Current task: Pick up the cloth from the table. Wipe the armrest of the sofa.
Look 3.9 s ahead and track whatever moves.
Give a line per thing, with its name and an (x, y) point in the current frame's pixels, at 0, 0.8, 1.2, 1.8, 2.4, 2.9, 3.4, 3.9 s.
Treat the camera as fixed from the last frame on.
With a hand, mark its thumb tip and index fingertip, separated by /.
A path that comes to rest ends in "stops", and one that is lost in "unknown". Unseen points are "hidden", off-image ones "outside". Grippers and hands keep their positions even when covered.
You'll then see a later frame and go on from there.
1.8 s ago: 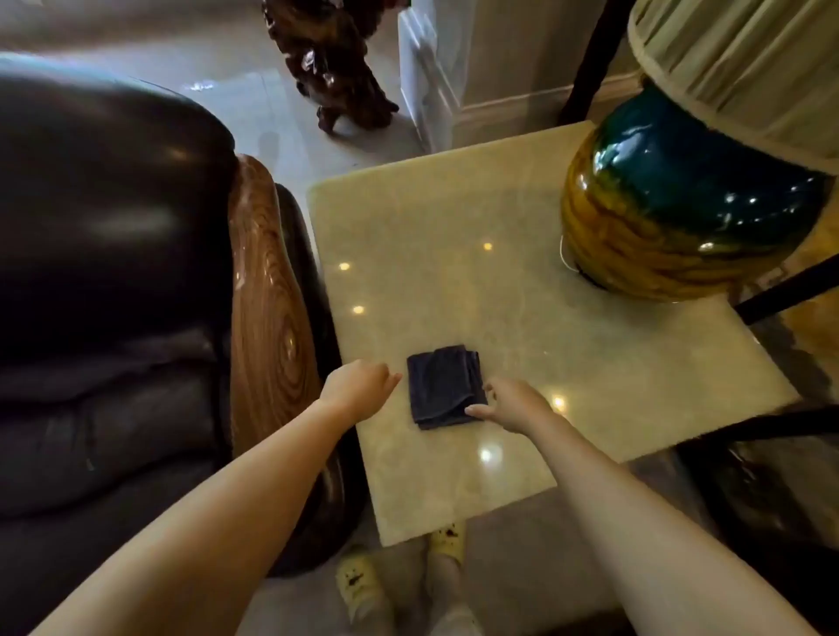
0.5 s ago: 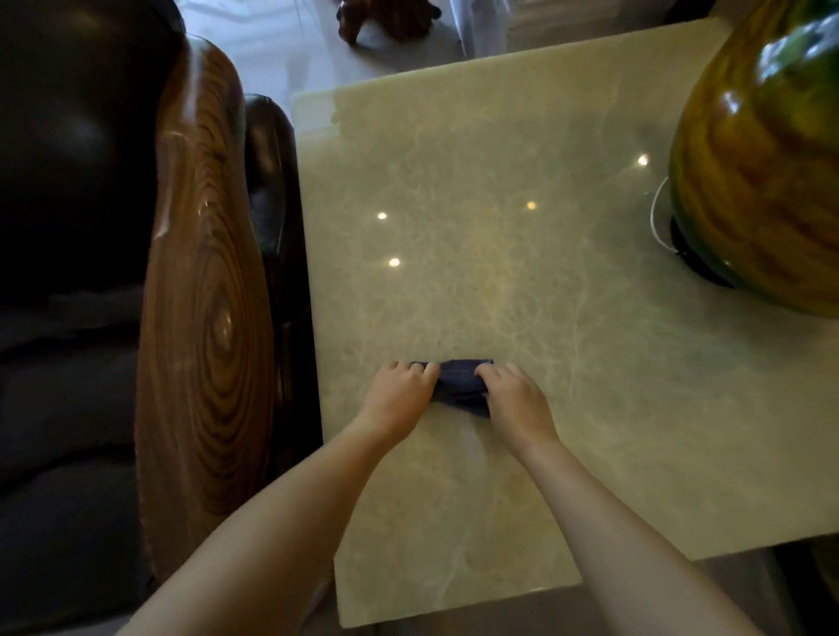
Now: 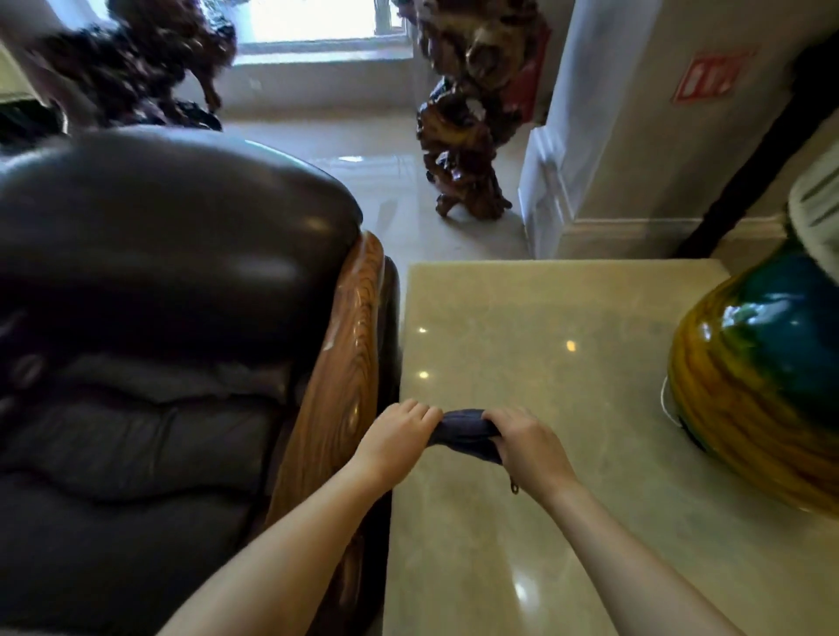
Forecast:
dark blue cloth: (465, 433) (300, 338) (289, 333) (366, 307) (320, 330) (339, 302) (335, 311) (323, 320)
left hand: (433, 433)/(440, 416) (259, 330)/(268, 315) (252, 327)/(262, 310) (336, 386)/(354, 363) (346, 425)/(367, 412) (346, 424)/(369, 411) (346, 426)/(370, 415) (339, 402)/(356, 395)
right hand: (497, 437)/(485, 424) (332, 333)/(324, 322) (315, 329)/(309, 317) (373, 306)/(378, 309) (312, 352)/(314, 324) (338, 321)/(339, 298) (337, 332)/(333, 308) (333, 339)/(326, 316)

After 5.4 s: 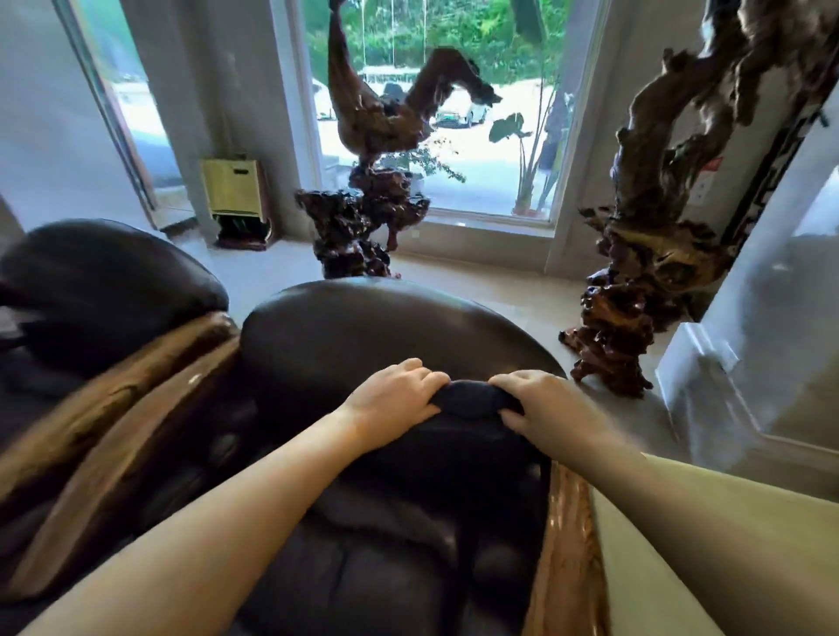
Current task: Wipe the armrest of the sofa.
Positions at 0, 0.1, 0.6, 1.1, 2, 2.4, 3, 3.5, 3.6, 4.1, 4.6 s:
dark blue cloth: (471, 400) (408, 395) (75, 401) (60, 366) (136, 331) (164, 353) (196, 365) (188, 372) (179, 379) (194, 362) (193, 362)
left hand: (443, 403)/(448, 374) (381, 398)/(385, 370) (45, 399)/(63, 367) (34, 367)/(49, 347) (121, 328)/(135, 316) (157, 351)/(171, 337) (148, 439)/(175, 428) (148, 440)/(174, 427) (148, 439)/(174, 426) (148, 440)/(175, 427) (147, 439)/(169, 435)
right hand: (499, 409)/(484, 384) (436, 402)/(423, 380) (96, 401)/(97, 378) (77, 364)/(76, 354) (140, 334)/(147, 323) (164, 355)/(167, 348) (179, 377)/(201, 368) (177, 382)/(191, 364) (168, 390)/(183, 370) (186, 373)/(199, 356) (189, 376)/(197, 357)

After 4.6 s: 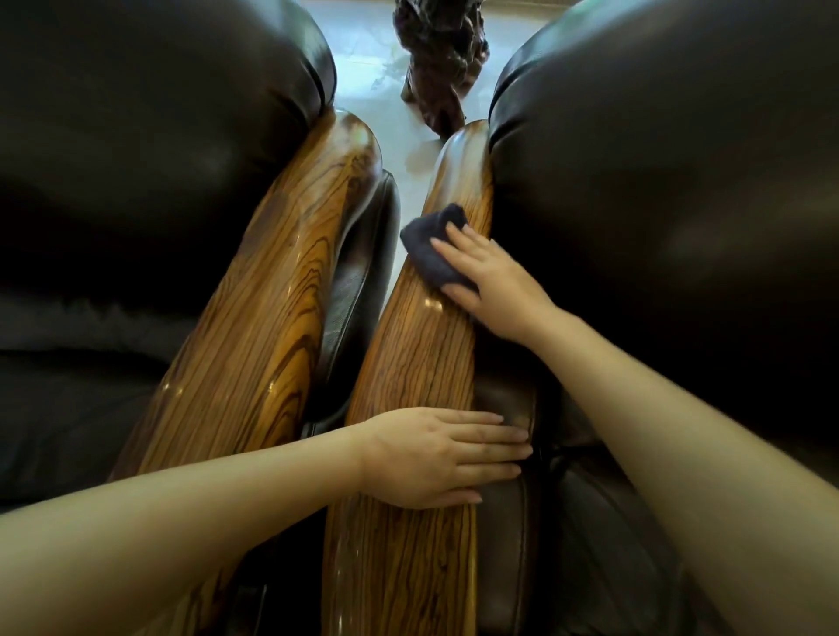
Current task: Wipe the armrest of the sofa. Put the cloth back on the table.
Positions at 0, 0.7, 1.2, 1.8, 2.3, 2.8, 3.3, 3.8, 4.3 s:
dark blue cloth: (437, 247) (436, 335) (527, 323) hidden hidden hidden hidden hidden hidden
left hand: (484, 485)/(521, 457) (394, 323)/(436, 284) (488, 319)/(490, 302) unknown
right hand: (445, 284)/(437, 233) (442, 387)/(434, 313) (566, 329)/(560, 303) unknown

